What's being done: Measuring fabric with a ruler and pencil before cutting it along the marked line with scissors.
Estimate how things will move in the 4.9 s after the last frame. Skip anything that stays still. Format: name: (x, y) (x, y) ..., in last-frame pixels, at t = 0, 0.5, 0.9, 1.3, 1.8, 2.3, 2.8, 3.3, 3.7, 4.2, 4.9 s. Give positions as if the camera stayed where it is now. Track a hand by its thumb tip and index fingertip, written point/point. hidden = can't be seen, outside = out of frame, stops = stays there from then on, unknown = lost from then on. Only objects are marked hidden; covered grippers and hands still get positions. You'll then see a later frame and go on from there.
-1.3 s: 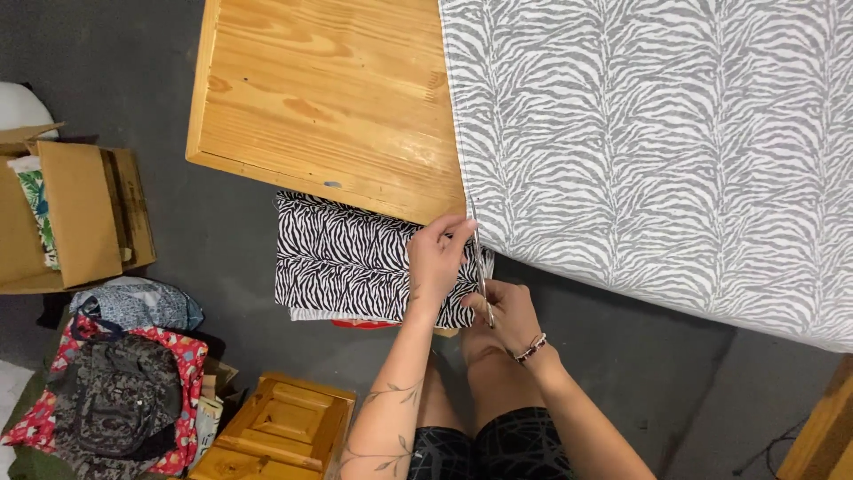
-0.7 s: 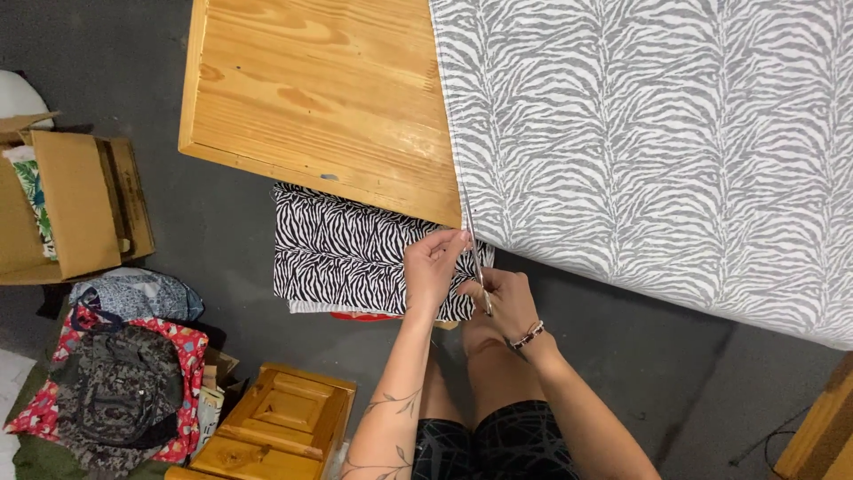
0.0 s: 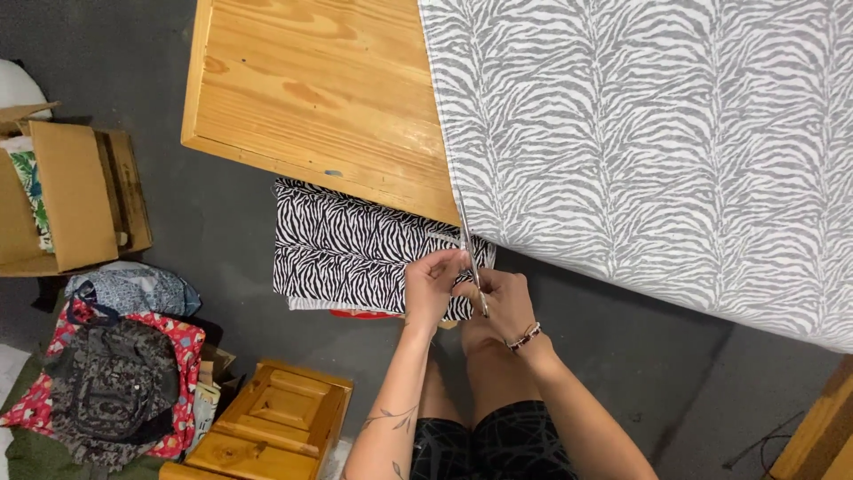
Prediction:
metal scissors: (475, 267) (472, 271) (469, 269) (465, 266) (460, 254) (457, 252) (452, 238) (444, 223) (439, 216) (434, 203) (430, 186)
thin zebra-print fabric strip: (462, 251) (462, 263) (459, 267) (455, 266) (453, 268) (452, 269) (457, 275) (454, 273) (454, 269) (446, 260) (414, 163)
left hand: (469, 256)/(471, 253) (465, 271)/(468, 270) (462, 278)/(466, 277) (457, 285)/(460, 288) (457, 289)/(461, 294) (458, 293)/(460, 296) (460, 292)/(463, 296) (463, 298)/(467, 300) (464, 296)/(467, 298) (451, 278)/(457, 286) (413, 134)/(411, 132)
right hand: (452, 290)/(478, 306) (448, 285)/(474, 306) (443, 287)/(470, 305) (440, 279)/(469, 302) (433, 270)/(461, 291) (433, 266)/(465, 289) (425, 251)/(459, 277) (419, 240)/(453, 265) (413, 228)/(451, 259) (408, 210)/(444, 243) (406, 197)/(439, 235)

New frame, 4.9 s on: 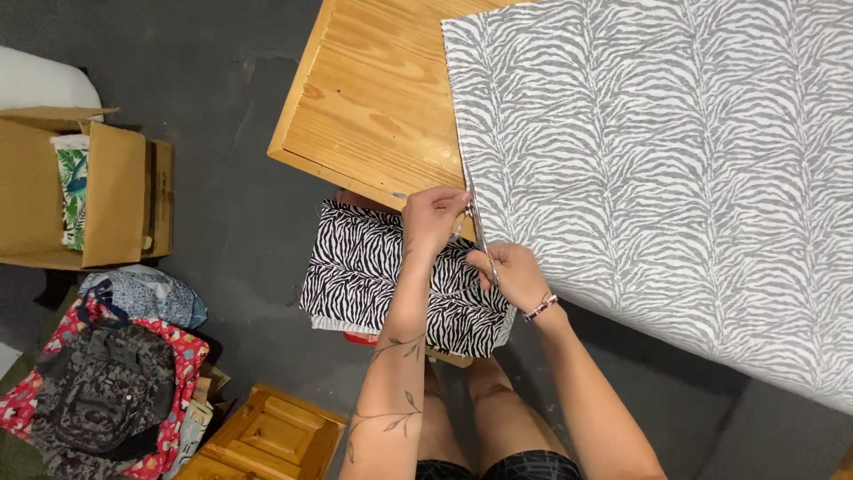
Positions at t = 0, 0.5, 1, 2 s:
metal scissors: (482, 240) (477, 229) (474, 210) (472, 187)
thin zebra-print fabric strip: (465, 216) (463, 213) (462, 211) (462, 196)
left hand: (469, 193)/(465, 189) (465, 196)/(463, 191) (462, 197)/(464, 191) (452, 203)/(465, 192)
right hand: (462, 247)/(485, 282) (453, 236)/(479, 271) (450, 217)/(476, 254) (450, 190)/(468, 230)

